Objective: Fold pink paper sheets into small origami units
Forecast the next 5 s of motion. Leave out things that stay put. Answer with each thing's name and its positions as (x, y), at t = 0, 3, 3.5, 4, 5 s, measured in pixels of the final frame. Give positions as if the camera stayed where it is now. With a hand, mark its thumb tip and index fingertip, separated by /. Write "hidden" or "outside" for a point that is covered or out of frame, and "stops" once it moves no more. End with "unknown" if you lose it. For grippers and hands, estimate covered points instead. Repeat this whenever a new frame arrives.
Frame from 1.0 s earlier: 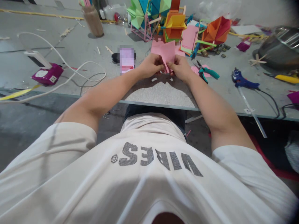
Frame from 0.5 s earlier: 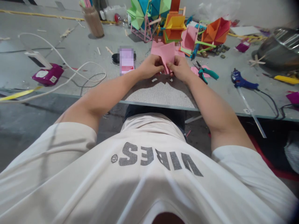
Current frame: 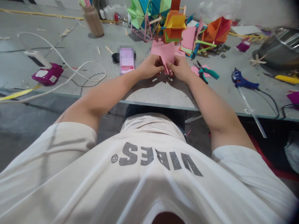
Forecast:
folded pink paper unit: (165, 54) (166, 61) stops
right hand: (161, 61)/(167, 64) (158, 67)/(169, 67) (159, 69)/(170, 68) (158, 69)/(170, 68) (155, 67)/(170, 67)

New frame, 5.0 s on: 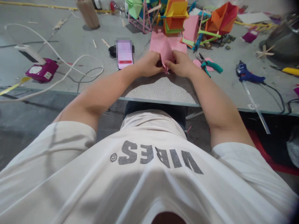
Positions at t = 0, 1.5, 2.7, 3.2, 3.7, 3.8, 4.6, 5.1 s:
left hand: (167, 71)/(166, 74) (168, 74)/(166, 77) (166, 71)/(159, 75) stops
right hand: (155, 61)/(170, 61) (155, 62)/(170, 61) (159, 64)/(171, 62) (159, 66)/(171, 62) (157, 66)/(167, 63) (157, 66)/(167, 64) (159, 65)/(168, 63) (159, 64)/(169, 63)

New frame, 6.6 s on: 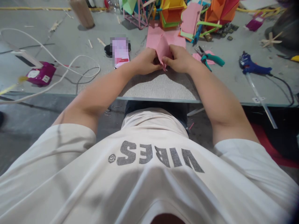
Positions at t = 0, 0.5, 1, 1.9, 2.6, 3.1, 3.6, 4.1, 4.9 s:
folded pink paper unit: (163, 50) (163, 50) (162, 49) (161, 57) (163, 58) (163, 57) (163, 57) (163, 53) (160, 52)
left hand: (167, 68)/(154, 68) (163, 68)/(155, 69) (162, 67)/(157, 69) (159, 55)/(164, 44) (159, 58)/(167, 46) (161, 58)/(167, 45) (158, 57)/(168, 42) (161, 51)/(166, 37) (162, 44)/(165, 40)
right hand: (157, 61)/(169, 57) (156, 59)/(168, 55) (157, 59)/(168, 58) (158, 60)/(162, 60) (162, 35)/(171, 51) (166, 35)/(171, 52) (166, 33)/(173, 53) (168, 38)/(171, 57) (154, 55)/(164, 59)

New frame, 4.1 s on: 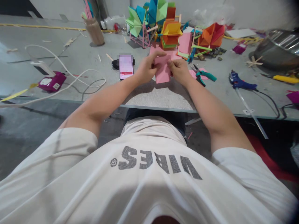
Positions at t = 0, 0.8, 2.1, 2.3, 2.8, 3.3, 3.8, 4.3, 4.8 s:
left hand: (161, 67)/(166, 56) (162, 61)/(165, 58) (160, 71)/(165, 60) (158, 73)/(166, 59) (159, 76)/(168, 62) (162, 75)/(169, 63) (164, 75)/(170, 62) (161, 78)/(168, 63) (161, 75)/(167, 59)
right hand: (167, 58)/(170, 72) (155, 70)/(163, 73) (156, 73)/(165, 77) (157, 75)/(164, 77) (155, 77)/(166, 74) (157, 77)/(166, 76) (158, 77)/(165, 76) (157, 79)/(165, 76) (158, 76)/(163, 76)

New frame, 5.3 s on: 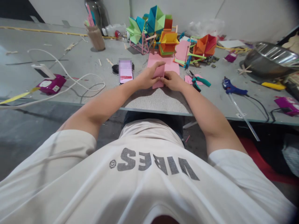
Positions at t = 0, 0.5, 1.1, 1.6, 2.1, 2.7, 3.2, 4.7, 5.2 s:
left hand: (164, 79)/(165, 63) (161, 81)/(166, 65) (158, 84)/(166, 66) (163, 79)/(167, 71) (163, 80)/(166, 66) (163, 79)/(170, 72) (164, 79)/(171, 75) (164, 83)/(172, 69) (162, 83)/(172, 67)

